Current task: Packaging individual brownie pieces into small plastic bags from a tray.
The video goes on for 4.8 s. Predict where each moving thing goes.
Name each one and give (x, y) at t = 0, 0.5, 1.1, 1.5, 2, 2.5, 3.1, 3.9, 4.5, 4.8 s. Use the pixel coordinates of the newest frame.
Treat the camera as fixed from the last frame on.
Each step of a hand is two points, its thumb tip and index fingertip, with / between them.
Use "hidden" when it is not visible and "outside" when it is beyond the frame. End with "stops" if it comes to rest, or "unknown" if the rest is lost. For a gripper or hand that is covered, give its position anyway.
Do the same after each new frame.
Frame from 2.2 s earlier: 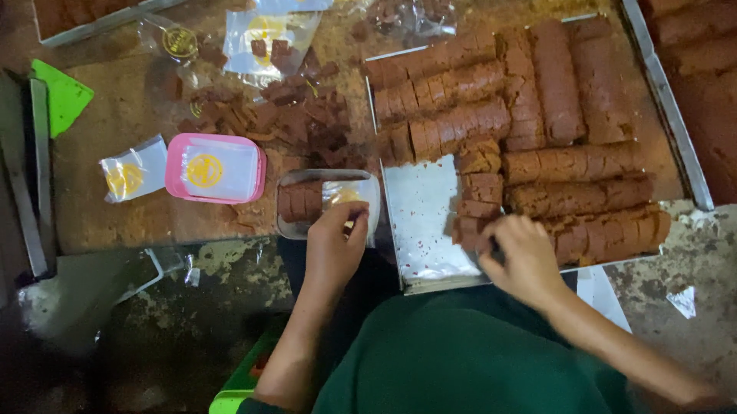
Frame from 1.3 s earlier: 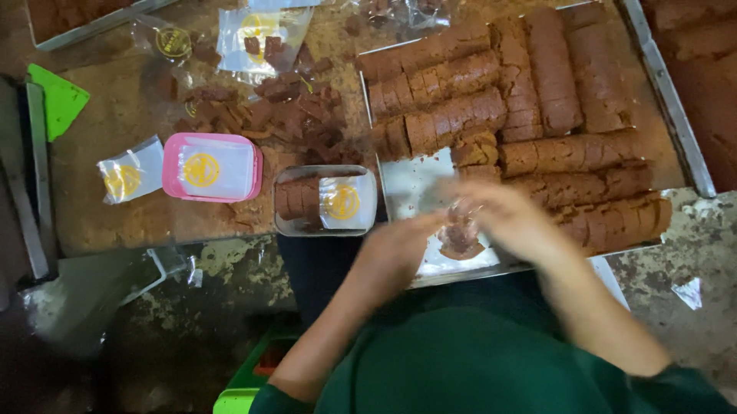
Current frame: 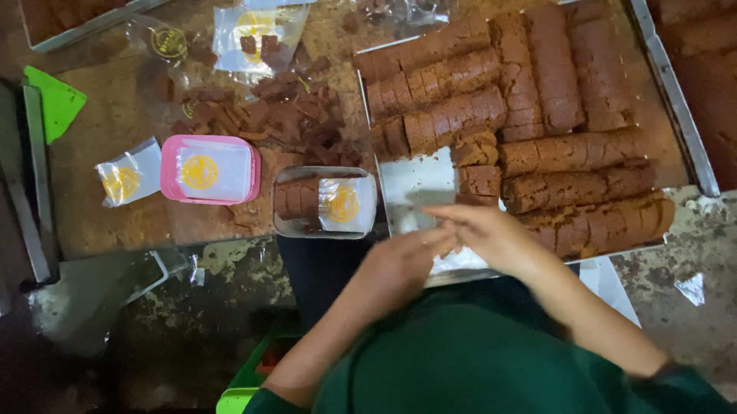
round brownie slice: (477, 201) (481, 206) (420, 216) hidden hidden hidden hidden hidden hidden hidden
round brownie slice: hidden hidden (478, 215) (478, 215) (435, 212) (423, 202) hidden hidden hidden hidden
round brownie slice: (479, 173) (479, 173) (479, 173) (479, 173) (479, 173) (479, 173) (474, 187) (419, 207) (471, 169) (553, 115)
clear bag with yellow logo: (344, 204) (345, 199) (390, 157) hidden hidden hidden hidden hidden hidden hidden
clear bag with yellow logo: hidden hidden (345, 204) (346, 198) (348, 199) (410, 190) hidden hidden hidden hidden
clear bag with yellow logo: hidden hidden hidden hidden hidden (345, 206) (348, 205) (395, 178) (467, 171) (552, 76)
left hand: (438, 253)/(446, 248) (363, 217)/(363, 212) (381, 208)/(396, 192) (368, 218)/(366, 200) (366, 219)/(374, 203) (430, 254)/(439, 237) (371, 217)/(370, 217) (400, 211)/(407, 179) (468, 269)/(487, 251) (374, 225)/(367, 202)
right hand: (455, 228)/(427, 211) (477, 223)/(491, 199) (420, 236)/(402, 199) (606, 143)/(703, 83) (435, 219)/(433, 190) (425, 218)/(431, 187) (491, 205)/(493, 183) (433, 232)/(428, 209) (466, 183)/(490, 140) (570, 144)/(596, 102)

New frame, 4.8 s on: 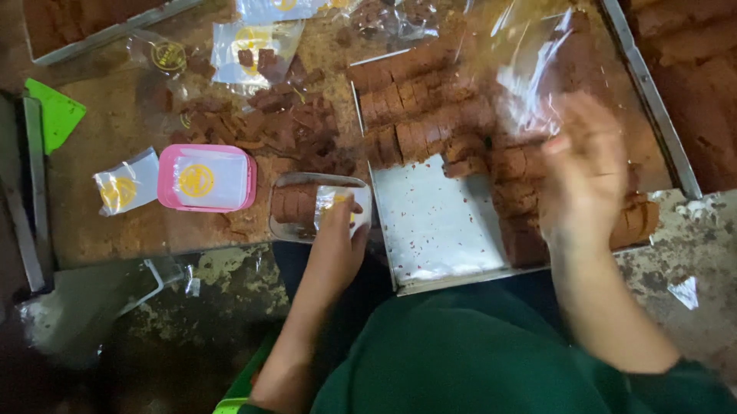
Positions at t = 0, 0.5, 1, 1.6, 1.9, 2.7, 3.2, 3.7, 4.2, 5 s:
round brownie slice: (465, 166) (427, 191) (395, 209) (422, 193) (441, 189) (433, 215) hidden hidden hidden hidden
round brownie slice: (464, 147) (464, 147) (464, 147) (464, 147) (464, 147) (464, 147) (464, 147) (414, 184) (396, 198) hidden
clear bag with yellow logo: (337, 207) (336, 204) (361, 159) (385, 154) (435, 145) (397, 176) hidden hidden hidden hidden
clear bag with yellow logo: hidden hidden (336, 211) (336, 211) (336, 211) (336, 211) (338, 203) (336, 206) (386, 190) hidden
clear bag with yellow logo: hidden hidden hidden hidden hidden hidden hidden hidden (338, 210) (335, 189)
left hand: (366, 225)/(359, 203) (359, 227)/(373, 202) (376, 208)/(393, 189) (407, 220)/(418, 187) (426, 212)/(446, 191) (417, 216)/(434, 211) (360, 227)/(363, 228) (357, 218)/(365, 200) (391, 237)/(398, 222) (362, 190)/(356, 181)
right hand: (548, 140)/(571, 99) (419, 206)/(429, 166) (413, 233)/(390, 216) (433, 207)/(450, 196) (434, 195)/(440, 185) (423, 237)/(440, 179) (547, 122)/(557, 75) (419, 200)/(436, 159) (421, 222)/(421, 167) (400, 202)/(397, 170)

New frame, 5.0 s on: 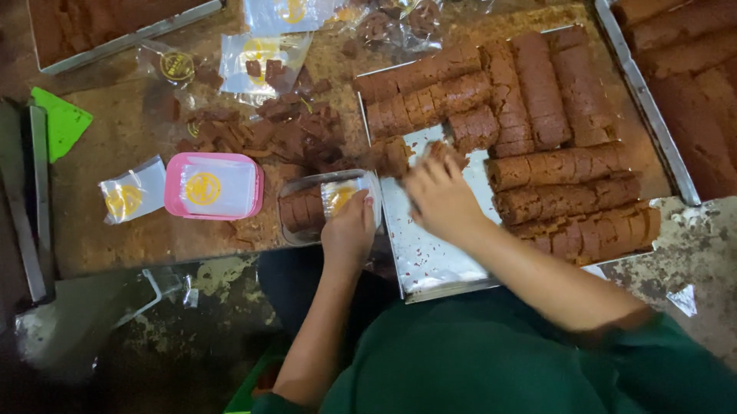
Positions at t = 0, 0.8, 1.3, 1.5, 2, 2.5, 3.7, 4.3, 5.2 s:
round brownie slice: (443, 155) (433, 169) (408, 193) (415, 197) hidden hidden hidden hidden hidden
round brownie slice: hidden (426, 211) (428, 210) (428, 210) (430, 209) (413, 201) hidden hidden hidden
round brownie slice: hidden (432, 225) (432, 225) (432, 225) (432, 225) (432, 225) (432, 225) (448, 188) (463, 230)
clear bag with yellow logo: (348, 199) (351, 205) (391, 165) (403, 167) hidden hidden hidden hidden hidden
clear bag with yellow logo: hidden hidden (350, 206) (350, 206) (354, 199) (389, 208) hidden hidden hidden
clear bag with yellow logo: hidden hidden hidden hidden hidden (353, 205) (354, 202) (398, 205) (460, 223)
left hand: (373, 200)/(367, 191) (363, 220)/(368, 200) (394, 212)/(397, 168) (419, 225)/(436, 198) (386, 217)/(378, 217) (400, 228)/(409, 195) (380, 220)/(375, 222) (396, 221)/(412, 195) (419, 233)/(424, 236)
right hand: (411, 213)/(408, 181) (442, 156)/(437, 152) (419, 230)/(413, 196) (431, 217)/(420, 213) (427, 223)/(422, 175) (424, 218)/(440, 192) (545, 157)/(537, 146) (467, 197)/(488, 166) (465, 216)/(442, 210)

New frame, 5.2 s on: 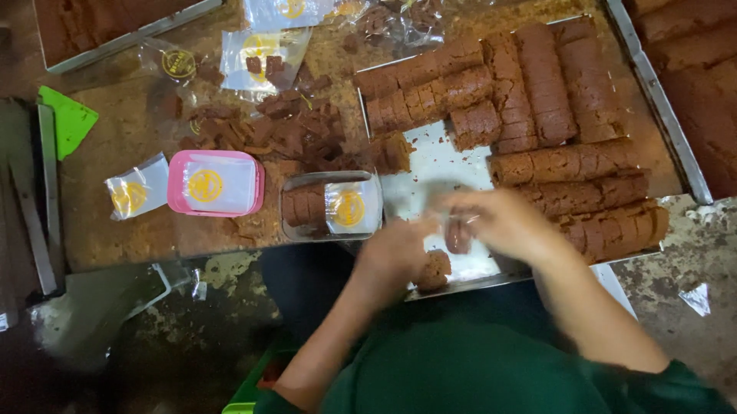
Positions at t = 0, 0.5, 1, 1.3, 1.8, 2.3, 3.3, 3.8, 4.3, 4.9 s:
round brownie slice: (433, 270) (433, 270) (433, 270) (433, 270) (433, 270) (433, 270) (433, 270) (432, 190) (404, 217) (475, 140)
round brownie slice: (397, 151) (392, 159) (413, 222) (415, 205) hidden hidden hidden hidden hidden hidden
round brownie slice: (381, 155) (381, 155) (381, 155) (381, 155) (381, 155) (408, 155) hidden hidden hidden hidden
clear bag with yellow logo: (350, 208) (350, 205) (378, 181) (412, 200) (433, 44) hidden hidden hidden hidden hidden
clear bag with yellow logo: hidden hidden hidden hidden hidden hidden (348, 207) (352, 206) (376, 174) (475, 140)
left hand: (415, 235)/(420, 238) (365, 224)/(372, 217) (385, 216)/(400, 187) (410, 237)/(435, 211) (378, 221)/(361, 197) (360, 220)/(363, 205) (373, 223)/(370, 223) (368, 211)/(379, 199) (399, 221)/(410, 209) (386, 224)/(386, 213)
right hand: (460, 218)/(438, 212) (395, 183)/(395, 149) (409, 230)/(392, 206) (421, 208)/(406, 184) (474, 136)/(503, 76) (415, 153)/(416, 131) (501, 149)/(505, 141) (437, 202)/(452, 171) (418, 229)/(427, 172) (492, 149)/(494, 97)

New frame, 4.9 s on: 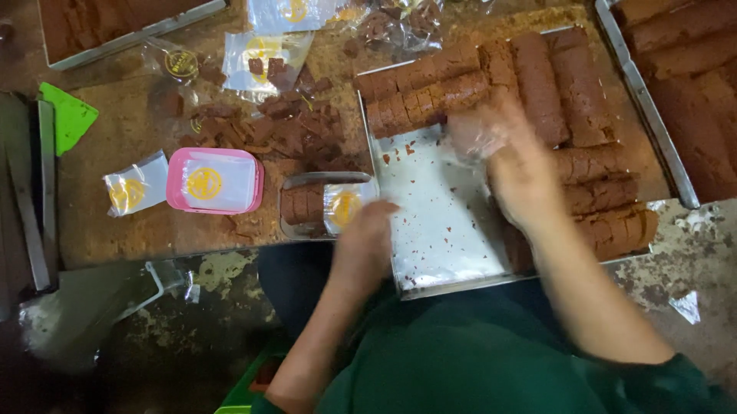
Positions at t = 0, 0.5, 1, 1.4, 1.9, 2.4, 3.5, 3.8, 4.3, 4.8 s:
round brownie slice: hidden (448, 157) (457, 173) (410, 214) (403, 199) hidden hidden hidden hidden hidden
round brownie slice: hidden (432, 161) (419, 159) (419, 159) (419, 159) (418, 160) (443, 222) hidden hidden hidden
round brownie slice: hidden hidden hidden hidden hidden hidden (413, 166) (413, 166) (384, 191) (416, 176)
clear bag with yellow logo: (346, 207) (345, 201) (344, 202) (378, 184) (391, 190) hidden hidden hidden hidden hidden
clear bag with yellow logo: hidden hidden hidden (342, 206) (342, 206) (347, 202) (433, 215) hidden hidden hidden
clear bag with yellow logo: hidden hidden hidden hidden hidden hidden (346, 206) (347, 203) (350, 188) (440, 212)
left hand: (385, 219)/(386, 208) (363, 218)/(365, 213) (374, 226)/(386, 195) (376, 211)/(388, 188) (403, 230)/(418, 209) (383, 216)/(372, 220) (403, 230)/(413, 223) (376, 216)/(369, 217) (372, 205)/(379, 170) (421, 229)/(429, 228)
right hand: (491, 145)/(493, 94) (443, 188)/(442, 160) (460, 175)/(460, 134) (410, 239)/(400, 210) (418, 220)/(423, 213) (411, 186)/(416, 143) (432, 218)/(411, 200) (418, 153)/(422, 124) (394, 211)/(395, 204) (412, 167)/(415, 149)

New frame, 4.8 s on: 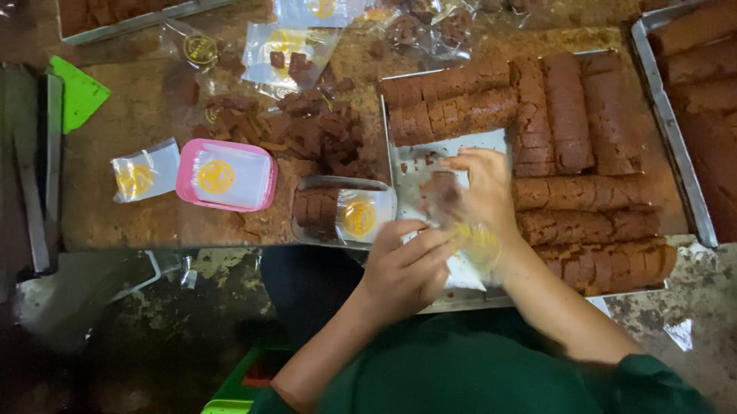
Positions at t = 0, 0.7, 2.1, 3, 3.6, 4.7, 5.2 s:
round brownie slice: (441, 193) (457, 181) hidden hidden hidden hidden hidden
round brownie slice: hidden hidden hidden (457, 176) (433, 229) hidden hidden
round brownie slice: hidden hidden hidden (446, 176) (446, 176) (440, 204) (451, 149)
clear bag with yellow logo: (466, 236) (443, 142) hidden hidden hidden hidden hidden
clear bag with yellow logo: (362, 216) (362, 216) (364, 209) (397, 227) (413, 218) hidden hidden
clear bag with yellow logo: hidden hidden hidden hidden (364, 224) (398, 216) (452, 155)
left hand: (444, 251)/(452, 250) (448, 227)/(473, 206) (374, 227)/(380, 216) (402, 237)/(407, 232) (422, 245)/(433, 206) (403, 229)/(416, 194) (410, 224)/(422, 211)
right hand: (438, 184)/(442, 166) (454, 187)/(468, 189) (432, 175)/(442, 159) (454, 207)/(459, 185) (440, 248)/(438, 237) (436, 202)/(460, 177) (468, 175)/(468, 118)

